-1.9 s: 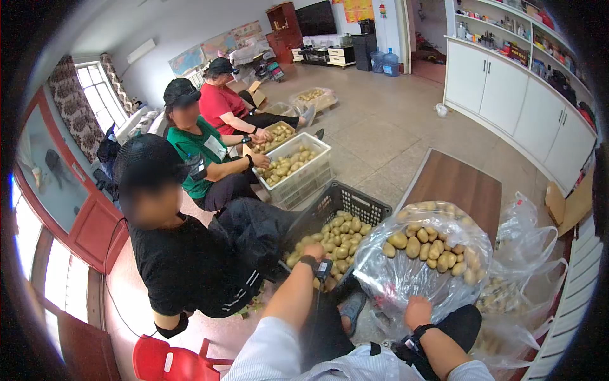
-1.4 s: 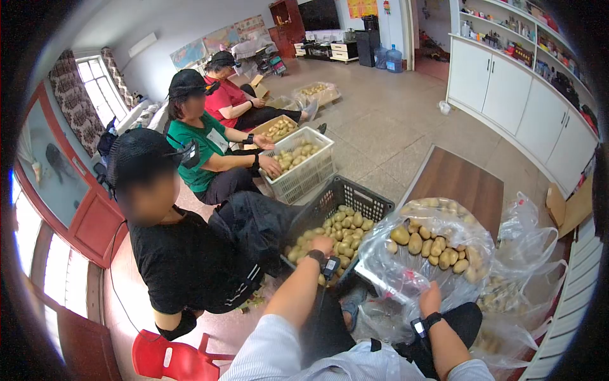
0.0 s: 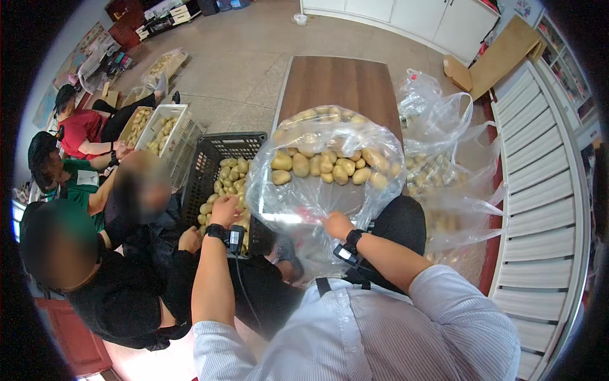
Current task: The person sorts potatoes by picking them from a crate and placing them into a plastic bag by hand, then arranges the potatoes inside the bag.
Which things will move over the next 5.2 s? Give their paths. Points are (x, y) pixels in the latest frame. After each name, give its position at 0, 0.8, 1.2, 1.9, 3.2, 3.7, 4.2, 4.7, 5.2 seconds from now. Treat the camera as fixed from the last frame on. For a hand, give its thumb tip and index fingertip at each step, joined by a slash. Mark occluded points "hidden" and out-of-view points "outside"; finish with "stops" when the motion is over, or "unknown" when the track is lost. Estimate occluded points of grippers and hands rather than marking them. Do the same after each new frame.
small yellow potato: (361, 175) hidden hidden hidden (337, 173) (325, 178) hidden hidden hidden
left hand: (236, 197)/(235, 197) (242, 195)/(243, 197) (246, 195)/(247, 197) (274, 196)/(274, 200) (229, 210)/(225, 214) (230, 180)/(234, 182) outside outside (293, 198)/(298, 198)
right hand: (321, 223)/(327, 223) (352, 183)/(361, 172) (348, 194)/(350, 185) (301, 205)/(299, 193) (337, 183)/(338, 163) (330, 175)/(325, 164) (329, 195)/(321, 187) (323, 196)/(318, 191) (300, 202)/(294, 201)

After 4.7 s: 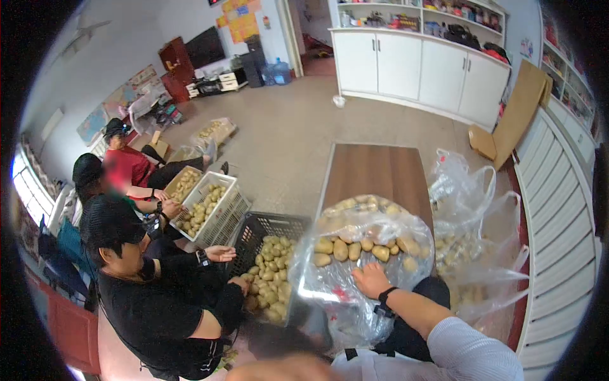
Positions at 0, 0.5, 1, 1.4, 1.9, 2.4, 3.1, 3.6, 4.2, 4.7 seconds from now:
left hand: outside (335, 279)/(339, 279) (310, 275)/(307, 270) (263, 267)/(267, 273) (271, 279)/(265, 277) (351, 289)/(354, 295) (281, 260)/(288, 261) (258, 274)/(263, 276) (248, 278)/(251, 278) (266, 275)/(267, 274)
right hand: (360, 278)/(356, 273) (340, 282)/(334, 281) (369, 282)/(371, 268) (370, 290)/(369, 281) (372, 287)/(377, 285) (374, 307)/(370, 307) (386, 280)/(393, 267) (394, 267)/(404, 254) (402, 253)/(409, 244) (398, 259)/(412, 250)

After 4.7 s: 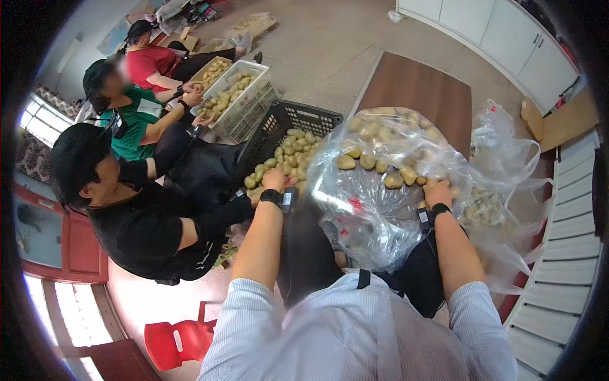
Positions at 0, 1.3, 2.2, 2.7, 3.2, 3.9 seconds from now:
large long potato: (433, 182) (387, 197) (296, 166) hidden hidden hidden
left hand: (283, 168)/(284, 167) (354, 186)/(357, 193) (283, 153)/(293, 159) (277, 169)/(280, 173) (282, 180)/(279, 175) (297, 166)/(297, 168)
right hand: (426, 188)/(443, 185) (401, 201)/(397, 205) (401, 203)/(408, 197) (415, 202)/(424, 193) (416, 203)/(426, 192) (402, 199)/(406, 197)

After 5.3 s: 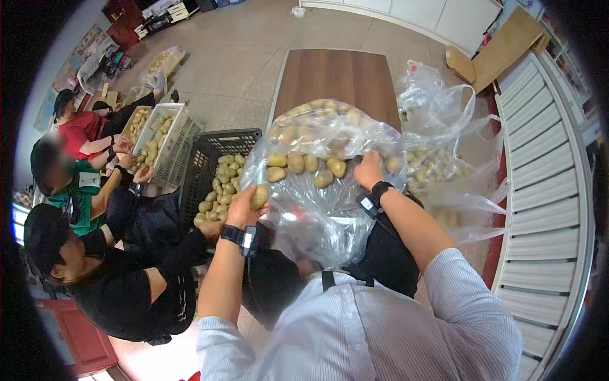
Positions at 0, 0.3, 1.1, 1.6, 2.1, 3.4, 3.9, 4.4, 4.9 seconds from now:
oval yellow potato: (259, 197) (234, 198) (237, 197) (237, 198) (236, 199) hidden hidden hidden hidden
oblong yellow potato: hidden hidden hidden hidden (362, 157) (338, 182) (335, 185) (319, 176) (277, 204)
left hand: (253, 187)/(259, 188) (226, 188)/(234, 191) (229, 188)/(236, 190) (231, 188)/(237, 190) (230, 189)/(237, 191) (225, 213)/(224, 213) (229, 193)/(231, 193) (235, 190)/(238, 192) (259, 189)/(263, 193)
right hand: (359, 167)/(366, 156) (368, 149)/(381, 141) (375, 146)/(380, 145) (375, 151)/(380, 152) (368, 148)/(374, 147) (339, 184)/(341, 172) (338, 195)/(336, 174) (323, 189)/(324, 171) (278, 201)/(286, 199)

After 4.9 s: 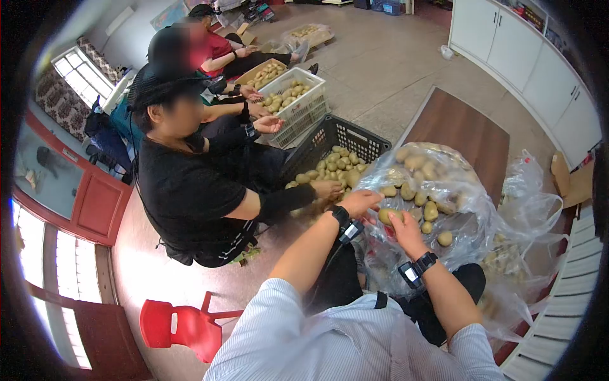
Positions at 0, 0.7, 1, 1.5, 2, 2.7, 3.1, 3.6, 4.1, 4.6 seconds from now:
oblong yellow potato: (388, 216) (367, 194) hidden hidden hidden hidden hidden hidden hidden hidden
small round potato: (426, 228) (426, 228) (426, 228) (423, 233) (424, 231) (389, 217) (366, 207) hidden hidden hidden
left hand: (382, 196)/(378, 200) (369, 186)/(369, 192) (339, 177)/(343, 181) (330, 178)/(334, 187) (331, 194)/(327, 192) (359, 187)/(359, 192) (372, 192)/(373, 200) (345, 185)/(348, 185) (328, 189)/(326, 189) (324, 194)/(322, 193)
right hand: (392, 215)/(396, 217) (407, 223)/(413, 216) (425, 234)/(432, 220) (422, 241)/(426, 227) (422, 232)/(426, 228) (397, 217)/(397, 219) (379, 211)/(381, 202) (413, 227)/(412, 217) (415, 237)/(415, 223) (423, 237)/(424, 226)

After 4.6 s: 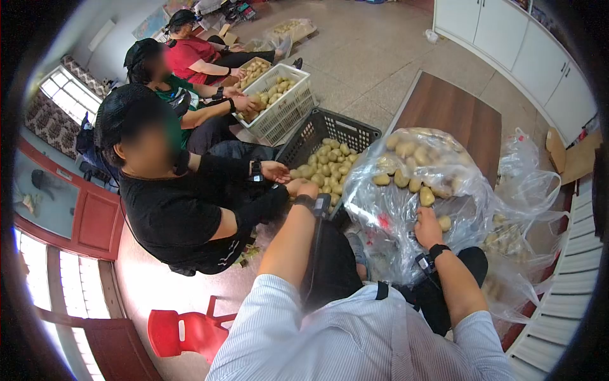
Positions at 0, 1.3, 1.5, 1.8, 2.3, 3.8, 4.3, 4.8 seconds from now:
oval brownish potato: hidden (348, 190) (339, 185) (328, 182) hidden hidden hidden hidden
plump golden potato: (426, 196) (426, 196) (426, 196) (423, 204) (417, 218) (362, 199) (339, 183) (322, 185)
left hand: (317, 188)/(315, 187) (355, 176)/(357, 185) (342, 170)/(344, 179) (327, 171)/(330, 180) (317, 191)/(314, 190) (361, 182)/(363, 189) (340, 169)/(343, 177) (321, 174)/(323, 183)
right hand: (421, 223)/(421, 212) (372, 200)/(373, 190) (405, 204)/(407, 191) (425, 204)/(425, 192) (420, 223)/(419, 210) (374, 193)/(367, 203) (400, 216)/(399, 213) (434, 224)/(437, 215)

